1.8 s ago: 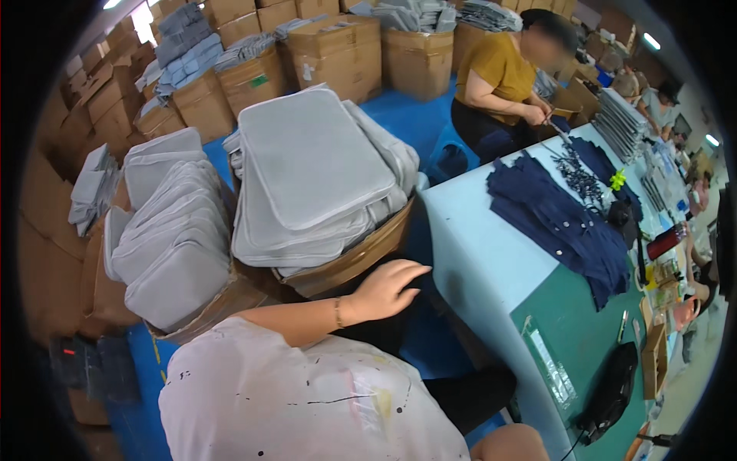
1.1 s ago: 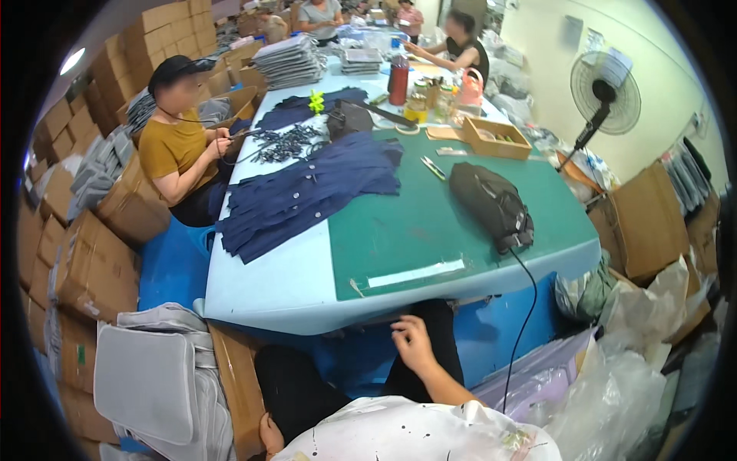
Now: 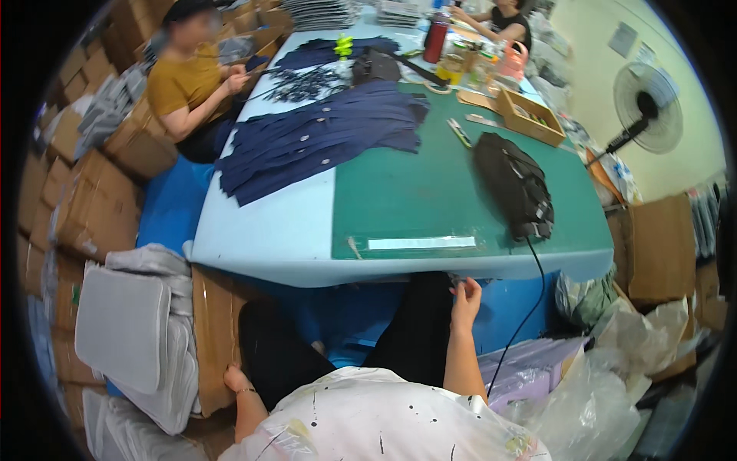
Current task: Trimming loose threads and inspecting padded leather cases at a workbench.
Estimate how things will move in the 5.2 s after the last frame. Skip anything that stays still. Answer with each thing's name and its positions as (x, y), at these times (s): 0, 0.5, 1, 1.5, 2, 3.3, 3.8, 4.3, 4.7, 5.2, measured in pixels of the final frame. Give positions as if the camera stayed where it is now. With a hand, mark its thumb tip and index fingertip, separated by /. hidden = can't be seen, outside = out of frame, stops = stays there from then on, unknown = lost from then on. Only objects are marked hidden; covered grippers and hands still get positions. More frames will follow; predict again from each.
gray padded case: (123, 327) (123, 327) (123, 327) (123, 327) (123, 327) (276, 271) (271, 272) (337, 247) stops
blue and yellow thread snips: (459, 133) (459, 133) (459, 133) (472, 134) (469, 178) hidden (469, 361) (417, 291) (425, 287) (418, 278)
left hand: (230, 363)/(236, 361) (259, 355)/(253, 349) (288, 275)/(284, 257) (335, 227)/(327, 208) (253, 263)/(229, 240) (249, 332)/(245, 310) (250, 332)/(241, 308) (268, 261)/(260, 232) (388, 270)/(391, 252) (389, 250)/(388, 249)
right hand: (460, 283)/(467, 277) (440, 310)/(441, 303) (392, 231)/(391, 223) (473, 144)/(475, 148) (480, 185)/(481, 183) (443, 413)/(443, 415) (460, 363)/(462, 366) (399, 297)/(399, 289) (418, 296)/(416, 282) (413, 286)/(428, 270)

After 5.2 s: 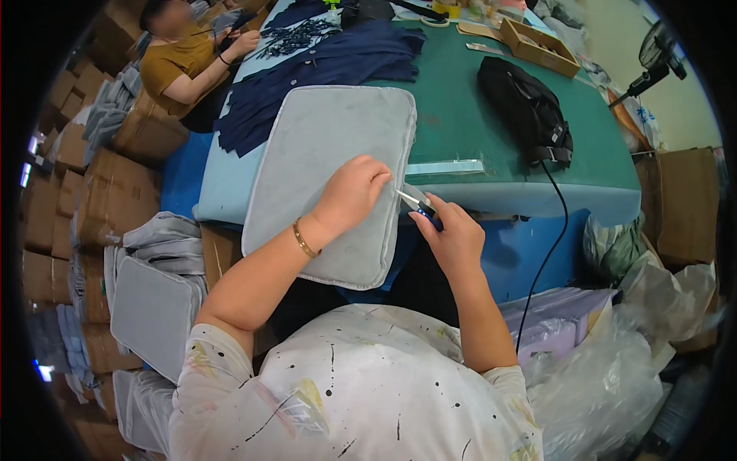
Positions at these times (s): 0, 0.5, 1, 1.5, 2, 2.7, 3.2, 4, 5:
blue and yellow thread snips: (419, 206) (425, 205) (419, 136) (442, 136) (425, 163) (432, 180) (408, 180) (412, 175) (431, 175)
left hand: (385, 178)/(384, 177) (386, 189)/(388, 188) (402, 163)/(397, 142) (408, 141)/(412, 139) (405, 131)/(408, 135) (403, 155)/(400, 137) (390, 153)/(385, 147) (393, 153)/(389, 148) (394, 154)/(393, 149)
right hand: (415, 216)/(431, 197) (424, 214)/(436, 200) (405, 148)/(423, 139) (420, 144)/(437, 140) (425, 170)/(434, 153) (427, 184)/(426, 184) (405, 187)/(414, 179) (410, 185)/(422, 168) (419, 179)/(427, 170)

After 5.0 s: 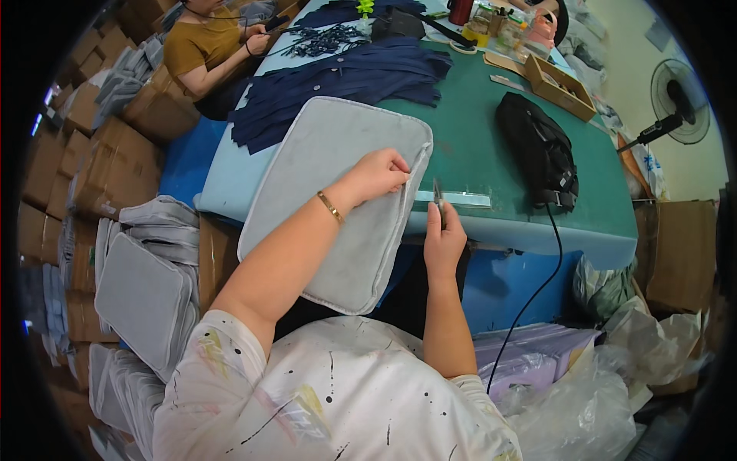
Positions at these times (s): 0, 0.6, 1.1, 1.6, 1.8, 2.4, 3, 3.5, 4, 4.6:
gray padded case: (335, 195) (339, 203) (339, 203) (334, 198) (338, 199) (335, 198) (348, 169) (372, 208) (370, 165) (373, 167)
blue and yellow thread snips: (439, 202) (433, 234) (441, 251) (411, 251) (419, 238) (423, 243) (460, 227) (468, 282) (512, 177) (406, 255)
left hand: (406, 176)/(404, 170) (381, 202)/(396, 176) (380, 199)/(383, 191) (341, 323)/(359, 300) (350, 303)/(368, 270) (354, 339)/(367, 313) (285, 239)/(249, 198) (301, 247)/(307, 234) (407, 291)/(404, 262) (370, 227)/(372, 221)
right hand: (426, 204)/(435, 196) (405, 238)/(419, 231) (423, 255)/(426, 262) (394, 251)/(396, 257) (400, 233)/(403, 235) (401, 236)/(410, 237) (416, 235)/(432, 226) (453, 289)/(457, 280) (499, 191)/(501, 181) (403, 271)/(420, 246)

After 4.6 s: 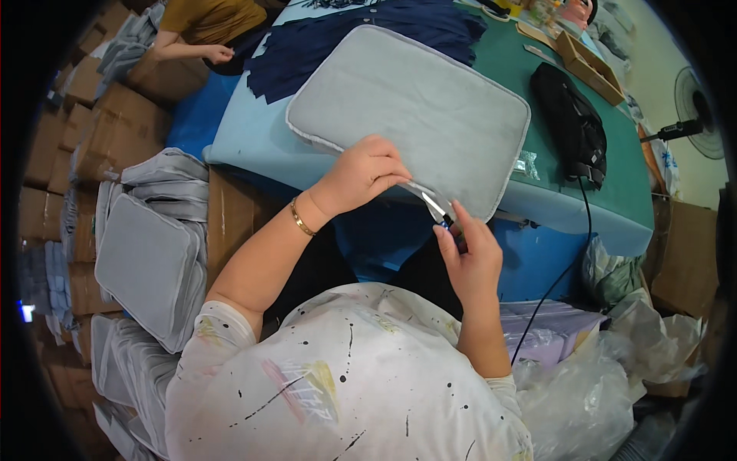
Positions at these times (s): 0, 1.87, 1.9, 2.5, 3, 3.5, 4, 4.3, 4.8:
gray padded case: (409, 119) (408, 115) (407, 115) (408, 114) (412, 121) (413, 118) (417, 174) (397, 115) (422, 150)
blue and yellow thread snips: (440, 214) (421, 188) (420, 188) (406, 178) (473, 186) (522, 194) (535, 222) (564, 193) (506, 224)
left hand: (403, 181)/(406, 175) (398, 159)/(383, 148) (398, 159)/(383, 147) (387, 142)/(375, 133) (352, 231)/(361, 224) (352, 194)/(357, 182) (318, 185)/(325, 172) (327, 188)/(333, 168) (343, 186)/(348, 166)
right hand: (436, 231)/(456, 206) (423, 197)/(433, 185) (422, 197)/(432, 184) (406, 186)/(416, 172) (515, 202)/(515, 199) (498, 196)/(507, 191) (519, 230)/(521, 205) (542, 185)/(542, 173) (489, 221)/(489, 217)

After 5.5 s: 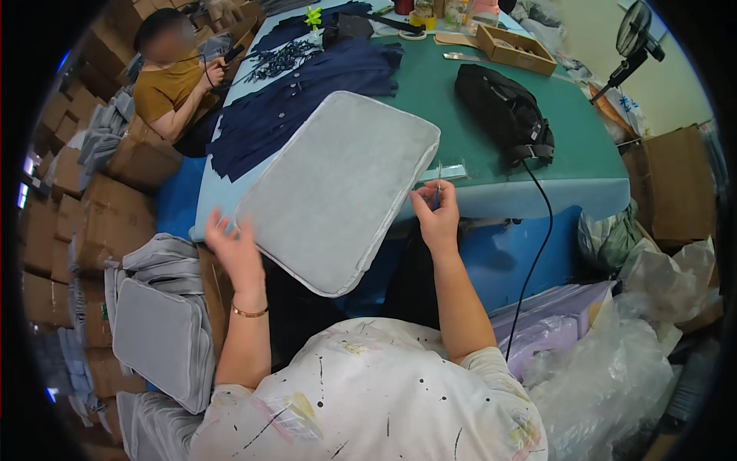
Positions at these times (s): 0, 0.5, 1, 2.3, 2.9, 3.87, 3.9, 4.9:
gray padded case: (339, 191) (338, 187) (339, 187) (337, 188) (340, 191) (375, 195) (383, 193) (465, 140)
blue and yellow thread snips: (438, 192) (448, 200) (429, 202) (412, 206) (432, 207) (474, 237) (482, 236) (381, 260)
left hand: (258, 216)/(238, 206) (402, 180)/(397, 175) (396, 187)/(396, 180) (399, 187)/(397, 177) (308, 221)/(294, 193) (302, 255)/(298, 226) (309, 254)/(304, 222) (434, 224)/(410, 187)
right hand: (410, 194)/(424, 185) (419, 207)/(433, 197) (417, 205)/(431, 197) (403, 210)/(412, 203) (409, 209)/(417, 210) (453, 245)/(460, 225) (460, 241)/(466, 222) (523, 204)/(538, 198)

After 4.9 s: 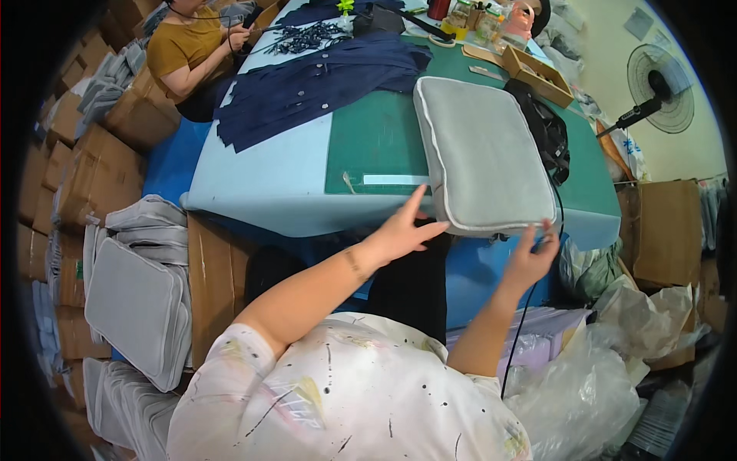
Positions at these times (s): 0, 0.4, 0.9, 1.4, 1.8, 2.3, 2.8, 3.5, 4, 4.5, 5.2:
gray padded case: (485, 156) (484, 160) (484, 160) (484, 160) (484, 160) (485, 158) (482, 155) (534, 116) (538, 118) (484, 150) (480, 156)
gray padded case: (134, 308) (134, 308) (134, 310) (124, 308) (136, 249) (249, 229) (255, 232) (261, 232) (262, 232) (250, 228) (303, 209)
blue and yellow thread snips: (378, 257) (343, 259) (347, 264) (358, 264) (448, 261) (501, 245) (533, 229) (585, 201) (588, 201) (524, 223) (407, 255)
left hand: (439, 230)/(419, 190) (217, 299)/(201, 280) (122, 335)/(112, 341) (115, 353)/(110, 342) (112, 332)/(114, 315) (200, 273)/(217, 257) (214, 279)/(223, 259) (220, 278)/(227, 260) (220, 278)/(226, 259) (200, 276)/(215, 260) (240, 232)/(258, 221)
right hand: (525, 225)/(539, 222) (335, 271)/(336, 257) (342, 274)/(346, 262) (353, 273)/(358, 261) (440, 246)/(448, 250) (531, 218)/(526, 227) (505, 239)/(534, 239) (571, 179)/(581, 193) (574, 179)/(583, 194) (514, 221)/(526, 208) (392, 271)/(397, 250)

